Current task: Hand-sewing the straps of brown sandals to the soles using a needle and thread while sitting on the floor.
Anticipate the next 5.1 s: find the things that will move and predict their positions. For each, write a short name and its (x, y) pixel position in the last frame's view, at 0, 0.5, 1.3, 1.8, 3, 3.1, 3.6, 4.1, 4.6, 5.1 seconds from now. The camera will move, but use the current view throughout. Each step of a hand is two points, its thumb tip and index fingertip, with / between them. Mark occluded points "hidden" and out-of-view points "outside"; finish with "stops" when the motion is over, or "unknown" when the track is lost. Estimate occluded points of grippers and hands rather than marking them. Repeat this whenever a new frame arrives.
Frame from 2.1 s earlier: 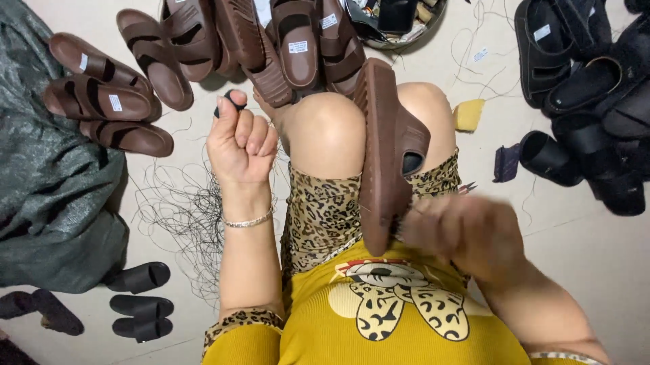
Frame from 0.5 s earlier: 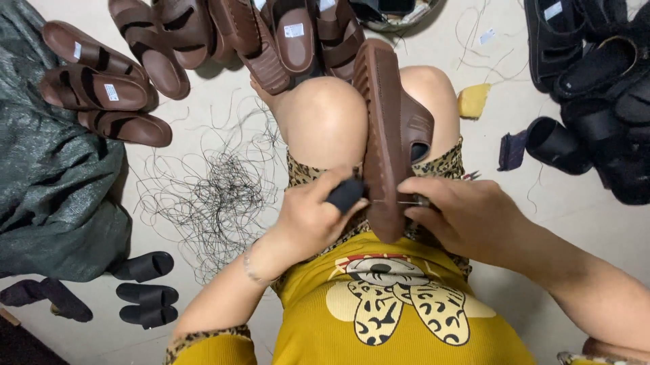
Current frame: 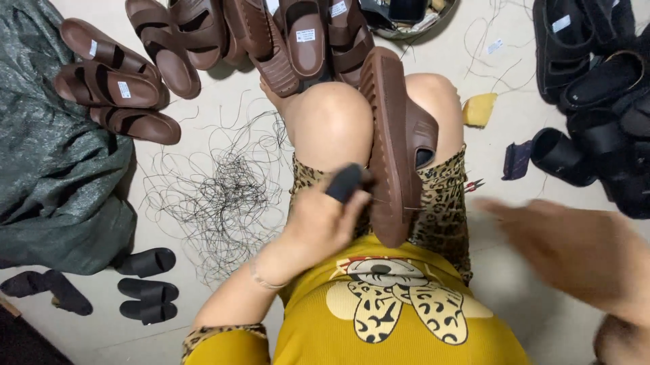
metal-tipped sewing awl: (445, 208) (482, 208) (475, 225) hidden (421, 205) (421, 203) (411, 201) (402, 199) (475, 203) (487, 214)
dark sewing thread: (416, 209) (445, 188) (452, 270) (412, 209) (448, 147) (448, 147) (448, 147) (445, 152) (427, 205) (366, 197)
left hand: (366, 197)/(362, 179) (411, 245)/(396, 249) (411, 320)/(402, 312) (362, 226)/(337, 242) (380, 219)/(370, 146) (393, 230)/(381, 150) (400, 224)/(383, 155) (373, 206)/(377, 196) (369, 199)/(370, 175) (344, 192)/(345, 180)
right hand: (505, 233)/(475, 196) (450, 208)/(443, 209) (442, 235)/(433, 237) unknown

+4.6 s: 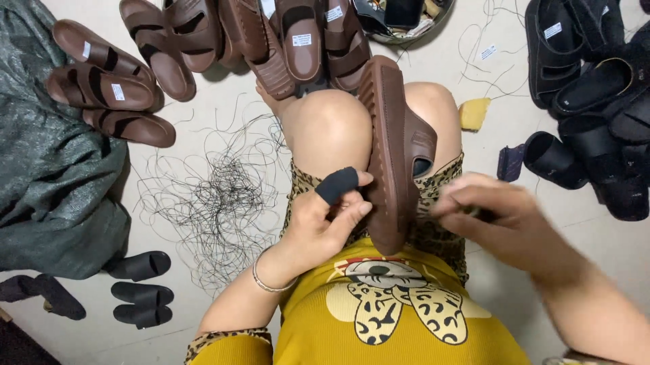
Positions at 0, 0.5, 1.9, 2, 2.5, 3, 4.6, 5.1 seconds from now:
metal-tipped sewing awl: (469, 210) (481, 221) (415, 204) (413, 204) hidden hidden hidden hidden
dark sewing thread: (422, 211) (363, 203) (370, 220) (375, 206) (379, 212) hidden (452, 185) (329, 164)
left hand: (366, 205)/(366, 182) (341, 198)/(342, 186) (358, 245)/(370, 231) (357, 227)/(367, 216) (362, 209)/(358, 182) (386, 229)/(385, 200) (293, 178)/(298, 171) (193, 84)/(229, 98)
right hand: (456, 225)/(448, 214) (446, 227)/(439, 222) (415, 214)/(411, 197) (413, 214)/(412, 200) (458, 227)/(430, 203) (451, 227)/(410, 206) outside/(626, 116) (452, 239)/(439, 234)

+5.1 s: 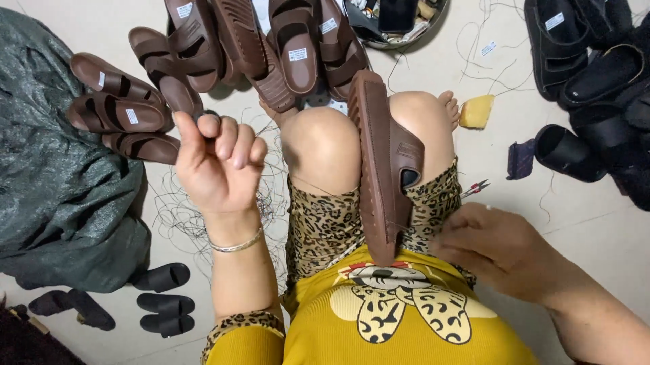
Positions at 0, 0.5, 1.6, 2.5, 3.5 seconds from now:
metal-tipped sewing awl: hidden (526, 152) (402, 215) (514, 267) hidden
dark sewing thread: (315, 187) (306, 187) (359, 216) (404, 221) (428, 209)
left hand: (183, 121)/(215, 133) (218, 137)/(219, 136) (357, 228)/(348, 204) (327, 209)/(325, 189) (243, 187)/(240, 170)
right hand: (442, 253)/(431, 247) (497, 152)/(505, 116) (409, 219)/(395, 199) (480, 284)/(476, 273) (629, 132)/(635, 115)

